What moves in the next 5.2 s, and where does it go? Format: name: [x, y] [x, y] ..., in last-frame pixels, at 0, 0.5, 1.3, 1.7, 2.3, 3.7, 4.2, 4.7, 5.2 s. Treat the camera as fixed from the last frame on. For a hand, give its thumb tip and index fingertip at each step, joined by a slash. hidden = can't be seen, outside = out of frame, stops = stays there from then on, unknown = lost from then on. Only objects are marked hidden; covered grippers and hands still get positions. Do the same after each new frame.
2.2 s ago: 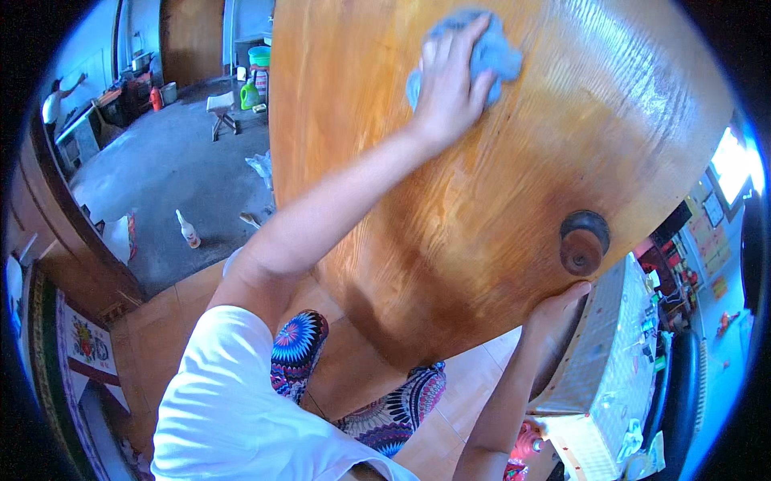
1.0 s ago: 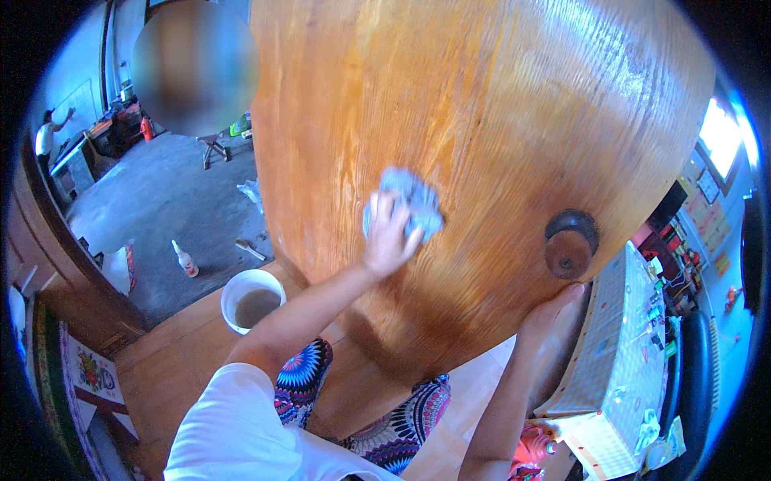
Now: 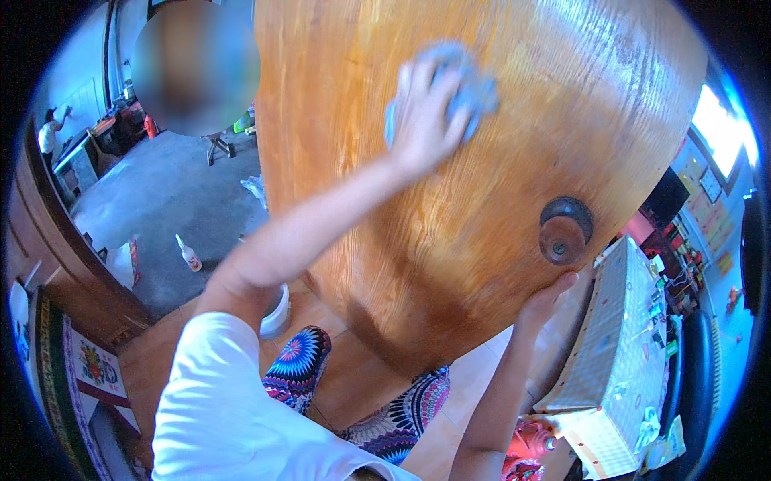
blue-gray cleaning cloth: [448, 94] [408, 184] [510, 111] [603, 23] [643, 87] [467, 189] [476, 192] [485, 134] [454, 262]
left hand: [467, 107]/[470, 79] [420, 211]/[421, 181] [513, 142]/[527, 114] [627, 39]/[637, 19] [656, 106]/[685, 95] [463, 210]/[491, 198] [493, 228]/[499, 198] [494, 162]/[500, 125] [451, 277]/[468, 271]
right hand: [575, 277]/[558, 256] [570, 279]/[549, 256] [565, 273]/[542, 255] [558, 265]/[535, 262] [556, 262]/[535, 267] [553, 259]/[537, 253] [564, 271]/[541, 248] [566, 271]/[542, 257] [575, 278]/[550, 255]

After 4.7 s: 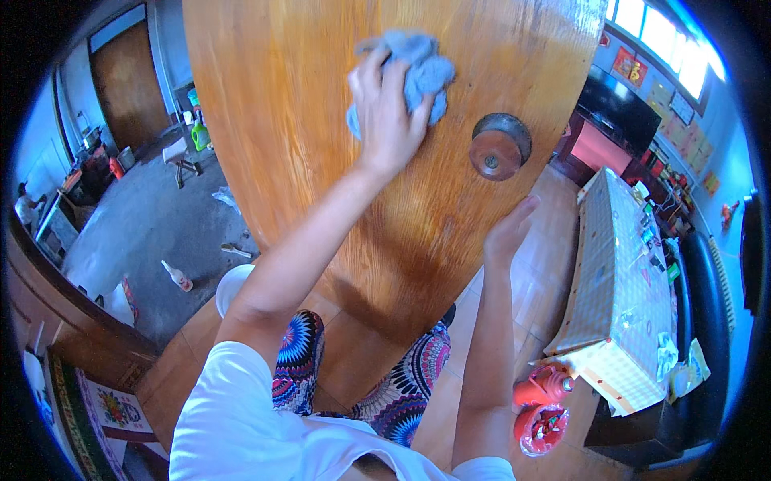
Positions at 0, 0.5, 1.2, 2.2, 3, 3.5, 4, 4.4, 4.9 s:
blue-gray cleaning cloth: [407, 79] [415, 211] [415, 228] [414, 72] [393, 201] [435, 192] [448, 190] [461, 206] [401, 273]
left hand: [425, 104]/[418, 66] [417, 227]/[431, 217] [422, 246]/[436, 236] [442, 91]/[444, 54] [404, 225]/[415, 204] [444, 212]/[452, 188] [452, 209]/[456, 184] [451, 228]/[456, 207] [405, 288]/[410, 283]
right hand: [531, 197]/[506, 190] [540, 200]/[512, 185] [542, 198]/[509, 184] [541, 204]/[508, 188] [540, 198]/[506, 184] [532, 197]/[508, 182] [532, 199]/[505, 191] [536, 205]/[502, 191] [514, 229]/[509, 208]

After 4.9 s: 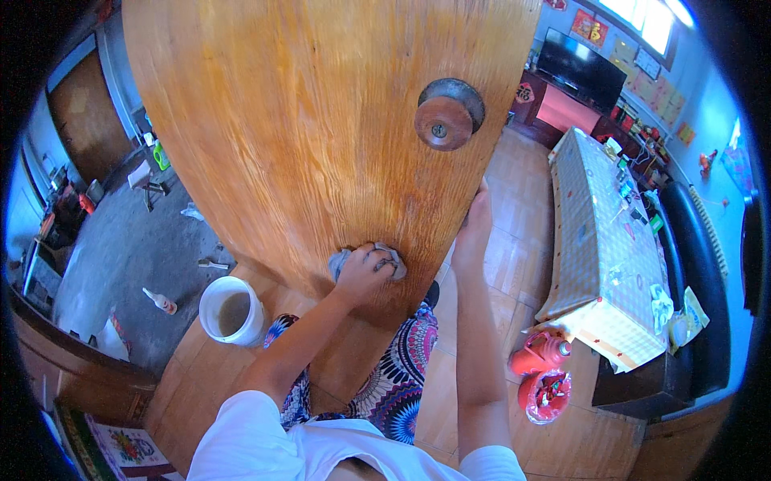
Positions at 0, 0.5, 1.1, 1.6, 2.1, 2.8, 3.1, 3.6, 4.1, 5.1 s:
blue-gray cleaning cloth: [369, 262] [434, 218] [386, 224] [372, 265] [368, 254] [204, 298] [191, 299] [191, 299] [222, 317] [274, 344]
white plastic bucket: [233, 311] [233, 311] [233, 311] [233, 311] [233, 311] [233, 311] [233, 310] [252, 316] [287, 342] [303, 353]
left hand: [384, 276]/[387, 271] [388, 262]/[401, 238] [293, 293]/[300, 289] [293, 289]/[298, 287] [297, 296]/[302, 293] [186, 285]/[194, 282] [169, 295]/[178, 291] [176, 293]/[184, 290] [190, 293]/[199, 291] [289, 356]/[309, 357]
right hand: [484, 200]/[477, 180] [446, 230]/[466, 200] [431, 236]/[425, 217] [407, 287]/[404, 281] [411, 270]/[407, 260] [239, 284]/[238, 283] [247, 345]/[247, 336] [277, 347]/[274, 346] [316, 371]/[312, 369] [287, 350]/[296, 350]

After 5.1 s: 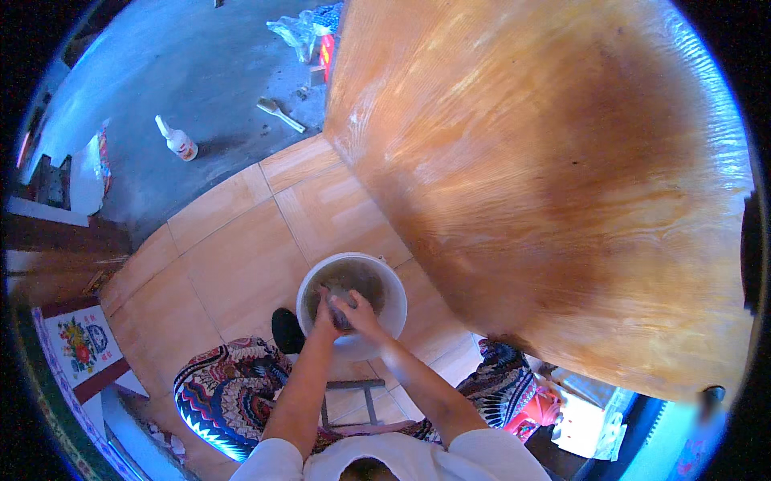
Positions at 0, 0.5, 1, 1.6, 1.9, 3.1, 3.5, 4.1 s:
blue-gray cleaning cloth: [340, 307] [342, 297] [337, 309] [330, 297] [328, 305] [325, 301] [332, 290] [322, 304]
left hand: [323, 289]/[343, 294] [327, 298]/[331, 296] [318, 290]/[313, 286] [320, 290]/[325, 294] [322, 288]/[339, 290] [321, 289]/[340, 291] [322, 296]/[314, 296] [326, 296]/[343, 294]
right hand: [337, 298]/[342, 294] [351, 278]/[355, 277] [353, 322]/[350, 294] [330, 303]/[337, 291] [329, 318]/[337, 300] [324, 303]/[331, 305] [347, 277]/[364, 266] [322, 306]/[336, 297]

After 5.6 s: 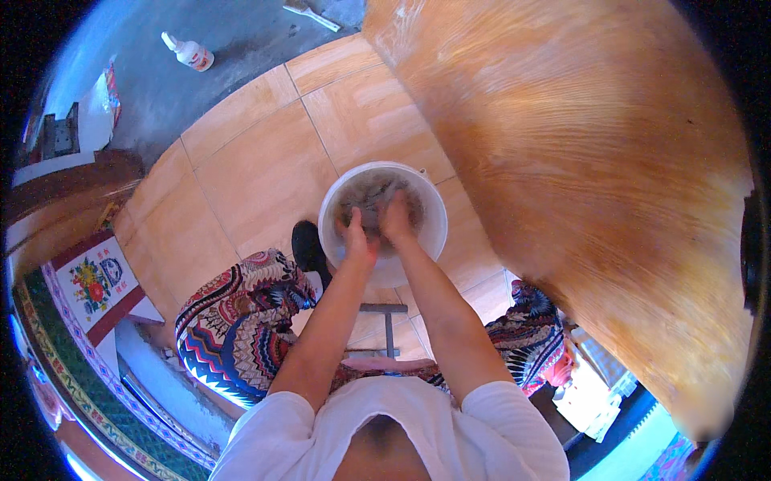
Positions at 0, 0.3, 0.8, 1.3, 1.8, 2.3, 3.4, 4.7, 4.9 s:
blue-gray cleaning cloth: [373, 209] [376, 203] [368, 217] [374, 215] [394, 228] [394, 219] [391, 225] [404, 243] [405, 236]
left hand: [355, 210]/[357, 209] [357, 205]/[378, 206] [359, 215]/[372, 214] [368, 209]/[385, 218] [383, 218]/[399, 224] [407, 247]/[393, 246] [410, 245]/[400, 252] [411, 242]/[414, 257] [420, 253]/[412, 259]
right hand: [385, 195]/[394, 194] [371, 209]/[382, 202] [374, 193]/[386, 197] [377, 226]/[383, 207] [407, 201]/[387, 205] [382, 208]/[385, 201] [382, 194]/[377, 191] [435, 184]/[427, 207] [431, 176]/[420, 201]

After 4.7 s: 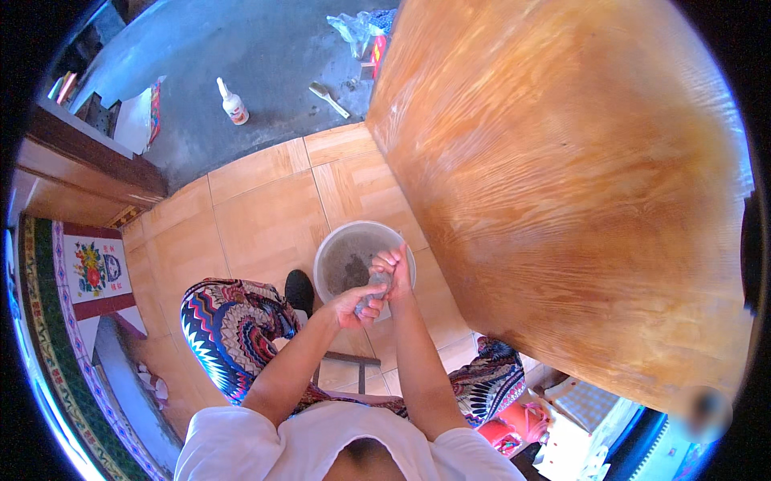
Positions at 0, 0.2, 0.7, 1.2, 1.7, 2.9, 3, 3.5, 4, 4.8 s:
blue-gray cleaning cloth: [377, 286] [379, 283] [372, 282] [368, 284] [374, 284] [408, 294] [404, 280] [489, 263] [574, 287] [526, 292]
left hand: [382, 282]/[384, 297] [390, 296]/[383, 301] [380, 297]/[356, 283] [376, 301]/[356, 286] [374, 298]/[364, 276] [403, 261]/[419, 249] [404, 237]/[421, 233] [329, 115]/[362, 109] [525, 276]/[519, 219] [577, 294]/[574, 261]
right hand: [406, 242]/[398, 260] [404, 237]/[394, 256] [390, 239]/[377, 256] [385, 244]/[372, 258] [388, 273]/[391, 257] [420, 280]/[430, 243] [421, 288]/[435, 249] [570, 298]/[570, 274] [625, 254]/[608, 234] [566, 294]/[550, 250]

